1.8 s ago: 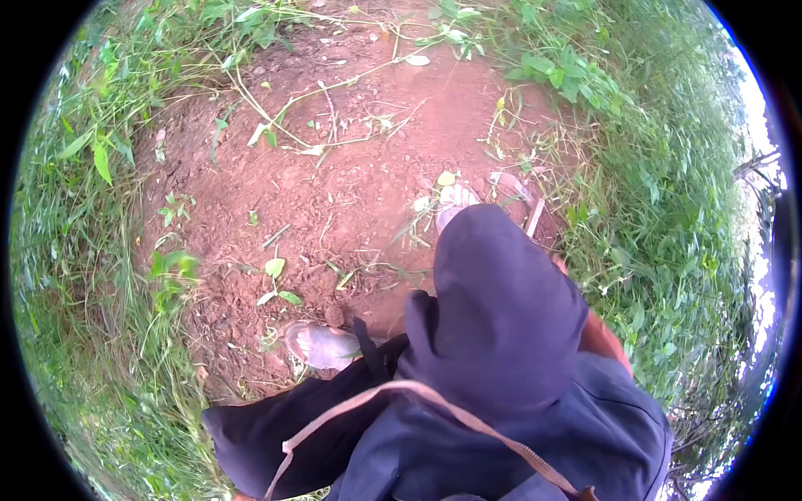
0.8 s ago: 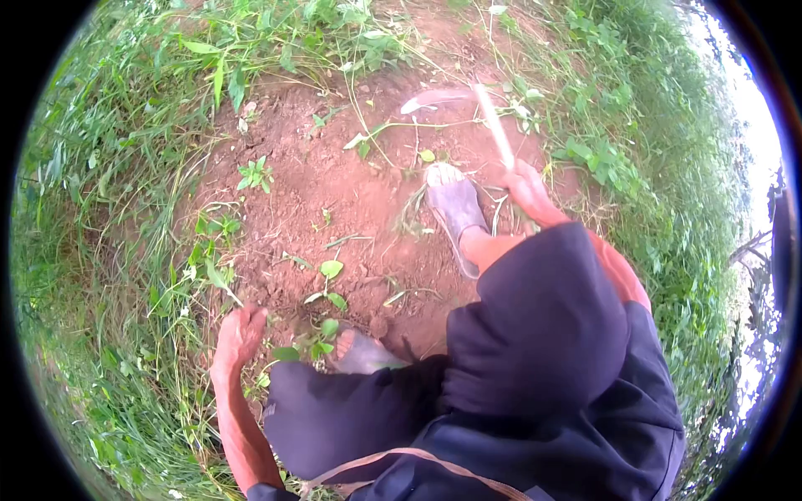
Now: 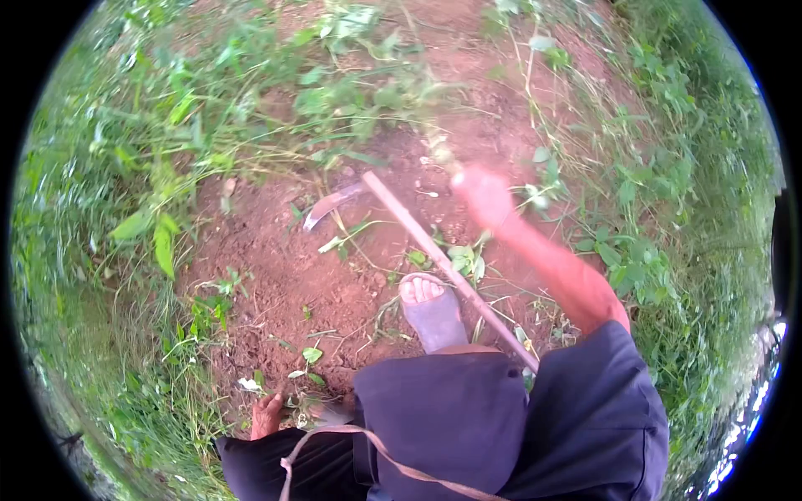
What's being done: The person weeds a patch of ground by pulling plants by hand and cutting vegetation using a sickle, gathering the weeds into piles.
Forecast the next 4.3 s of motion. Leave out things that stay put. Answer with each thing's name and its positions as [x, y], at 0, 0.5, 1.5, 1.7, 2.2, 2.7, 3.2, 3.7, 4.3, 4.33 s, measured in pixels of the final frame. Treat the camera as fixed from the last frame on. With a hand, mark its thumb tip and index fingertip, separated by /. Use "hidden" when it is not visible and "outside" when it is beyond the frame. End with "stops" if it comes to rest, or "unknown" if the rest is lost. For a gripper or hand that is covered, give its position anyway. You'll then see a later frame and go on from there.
bunch of long grass and vine weeds: [420, 106] [492, 68] [276, 128] [285, 139] [304, 93] [249, 82] [256, 75] [260, 80] [283, 27] [283, 31]
small leafy weed sprig: [254, 385] [248, 394] [294, 354] [293, 348] [286, 340] [271, 315] hidden hidden hidden hidden
left hand: [279, 398]/[287, 399] [266, 408]/[279, 406] [283, 364]/[291, 356] [282, 354]/[293, 349] [269, 347]/[281, 344] [258, 305]/[264, 309] [288, 182]/[261, 188] stops
right hand: [458, 185]/[464, 191] [497, 122]/[518, 95] [279, 173]/[286, 161] [297, 205]/[305, 218] [346, 92]/[340, 62] [264, 116]/[276, 127] [289, 73]/[273, 60] [300, 91]/[305, 96] [335, 10]/outside [336, 11]/[346, 0]

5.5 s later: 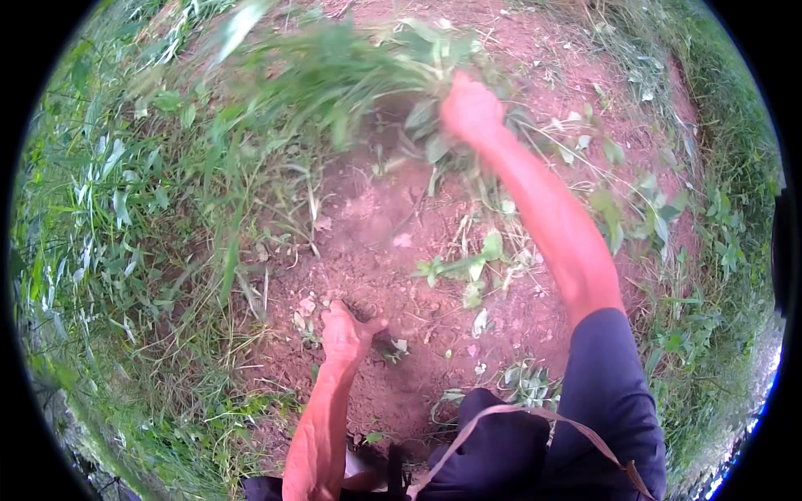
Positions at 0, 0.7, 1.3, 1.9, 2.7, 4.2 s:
long wooden-handled sickle: [493, 430] [493, 430] [493, 430] [493, 430] [493, 430] [489, 363]
bunch of long grass and vine weeds: [370, 78] [404, 133] [437, 189] [450, 285] [502, 364] [459, 382]
tuft of loose grass: hidden hidden hidden hidden [316, 326] [298, 370]
left hand: [383, 325]/[341, 309] [382, 324]/[343, 313] [383, 319]/[349, 317] [370, 306]/[352, 293] [322, 373]/[329, 358] [297, 410]/[287, 395]
right hand: [457, 107]/[461, 98] [460, 183]/[463, 181] [504, 237]/[495, 232] [520, 317]/[527, 310] [574, 412]/[574, 380] [487, 406]/[488, 391]

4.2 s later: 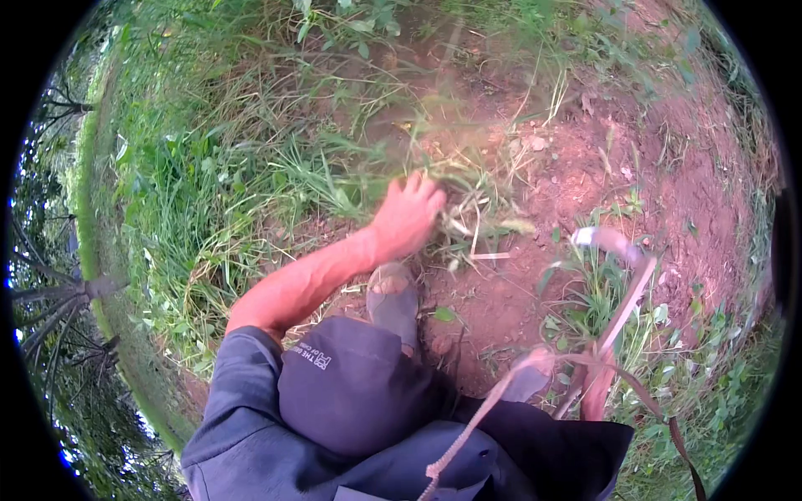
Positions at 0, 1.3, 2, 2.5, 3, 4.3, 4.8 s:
long wooden-handled sickle: [627, 304] [531, 188] [507, 127] [490, 64] [707, 110] [661, 87] [661, 81]
bundle of leafy weeds: hidden hidden hidden hidden hidden outside [618, 23]
tuft of loose grass: [457, 188] [334, 156] [271, 302] hidden hidden hidden hidden
left hand: [424, 222]/[434, 198] [315, 190]/[308, 167] [292, 362]/[290, 358] [296, 261]/[302, 255] [448, 104]/[449, 64] [616, 8]/outside [623, 55]/[615, 54]
right hand: [602, 342]/[601, 333] [537, 278]/[543, 274] [582, 222]/[596, 229] [563, 161]/[561, 150] [679, 169]/[682, 182] [662, 113]/[673, 112] [656, 107]/[669, 104]

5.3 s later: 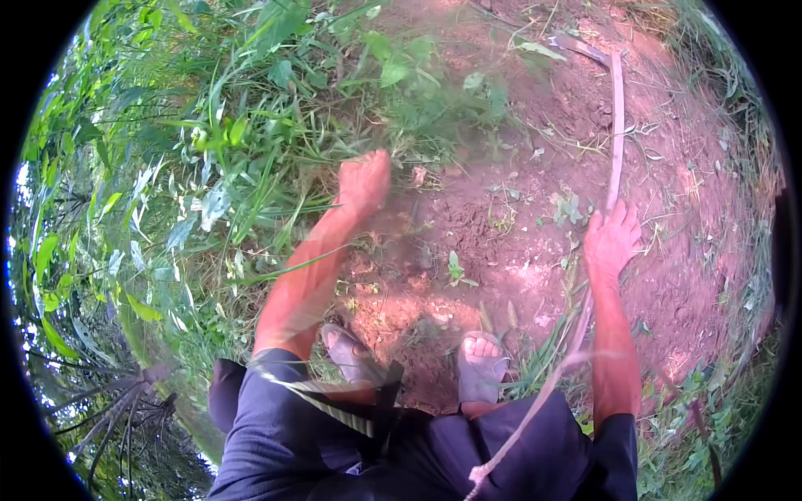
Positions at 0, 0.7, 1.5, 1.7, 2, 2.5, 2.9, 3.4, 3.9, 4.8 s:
long wooden-handled sickle: [617, 163] [606, 207] [506, 212] [539, 116] [486, 238] [470, 171] [494, 95] [496, 158] [441, 249] [394, 152]
bundle of leafy weeds: [426, 113] [419, 118] [415, 157] [404, 159] [402, 174] [395, 181] [427, 161] [451, 116] [368, 201] [329, 223]
left hand: [382, 165]/[378, 163] [363, 164]/[366, 132] [338, 195]/[340, 194] [329, 212]/[331, 208] [329, 214]/[328, 214] [333, 229]/[333, 228] [374, 218]/[375, 202] [378, 158]/[381, 140] [301, 245]/[298, 241] [266, 275]/[267, 270]
right hand: [601, 215]/[623, 202] [576, 321]/[586, 307] [522, 350]/[528, 351] [529, 247]/[528, 257] [517, 346]/[530, 343] [504, 270]/[517, 270] [513, 247]/[517, 238] [512, 285]/[516, 292] [501, 340]/[512, 338] [443, 266]/[451, 266]

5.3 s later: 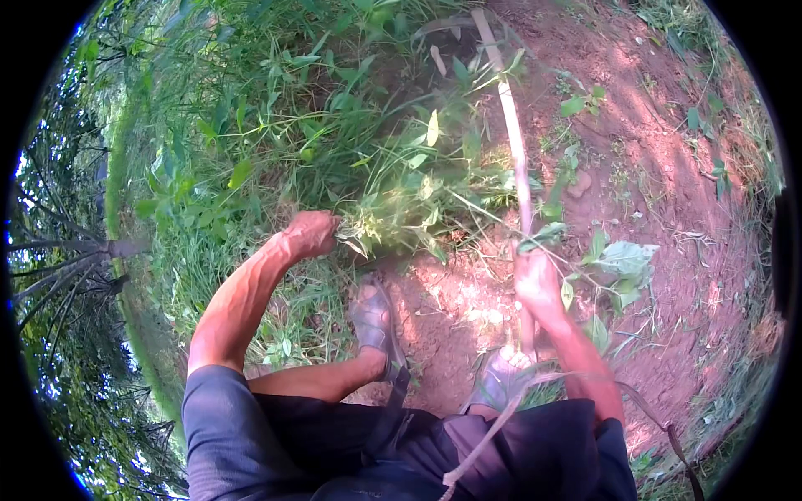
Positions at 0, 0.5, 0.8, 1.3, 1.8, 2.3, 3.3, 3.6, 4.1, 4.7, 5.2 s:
long wooden-handled sickle: [515, 144] [505, 176] [489, 259] [498, 232] [494, 244] [589, 252] [615, 321] [654, 345] [591, 226] [501, 260] [566, 226]
bundle of leafy weeds: [407, 200] [445, 119] [425, 183] [415, 250] [427, 187] [473, 309] [547, 212] [556, 211] [431, 261] [325, 307] [325, 307]
handful of broad-leaved weeds: hidden hidden hidden hidden hidden hidden hidden hidden [522, 278] [398, 278] [419, 256]
left hand: [328, 239]/[328, 231] [344, 137]/[362, 99] [336, 181]/[331, 182] [337, 294]/[341, 282] [348, 225]/[349, 199] [407, 331]/[407, 323] [494, 173]/[539, 147] [522, 194]/[535, 183] [363, 269]/[366, 260] [362, 288]/[360, 236] [366, 252]/[367, 244]
right hand: [511, 277]/[511, 270] [503, 241]/[508, 246] [513, 310]/[519, 305] [543, 332]/[551, 321] [541, 329]/[543, 322] [571, 379]/[573, 381] [518, 444]/[521, 446] [544, 433]/[544, 438] [576, 356]/[583, 352] [560, 399]/[568, 392] [547, 390]/[553, 385]

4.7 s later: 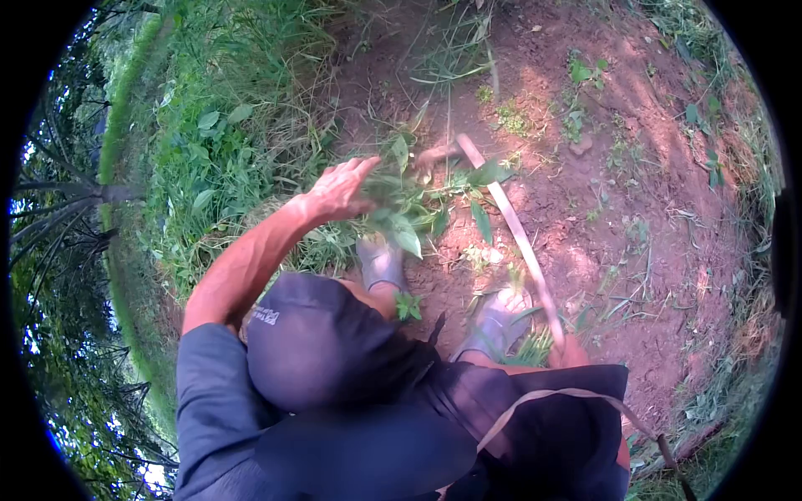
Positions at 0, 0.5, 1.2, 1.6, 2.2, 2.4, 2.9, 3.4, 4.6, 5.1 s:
long wooden-handled sickle: [504, 207] [567, 179] [432, 124] [422, 54] [394, 40] [426, 58] [429, 55] [396, 72] [520, 51] [571, 20]
handful of broad-leaved weeds: [407, 200] [427, 188] [325, 231] [294, 228] hidden hidden hidden hidden hidden hidden
handful of thin grass stalks: hidden hidden hidden [294, 97] [304, 72] [308, 83] [277, 277] hidden hidden hidden
left hand: [369, 209]/[374, 160] [375, 182]/[376, 176] [293, 234]/[292, 234] [313, 144]/[320, 125] [313, 98]/[314, 95] [315, 115]/[320, 107] [284, 313]/[283, 308] [317, 149]/[308, 125] [329, 97]/[332, 81] [490, 0]/outside
right hand: [555, 352]/[563, 347] [545, 337]/[550, 334] [472, 274]/[490, 275] [452, 194]/[471, 188] [452, 118]/[477, 111] [483, 144]/[500, 145] [504, 136]/[515, 146] [502, 108]/[518, 110] [591, 153]/[597, 172] [562, 110]/[561, 124]

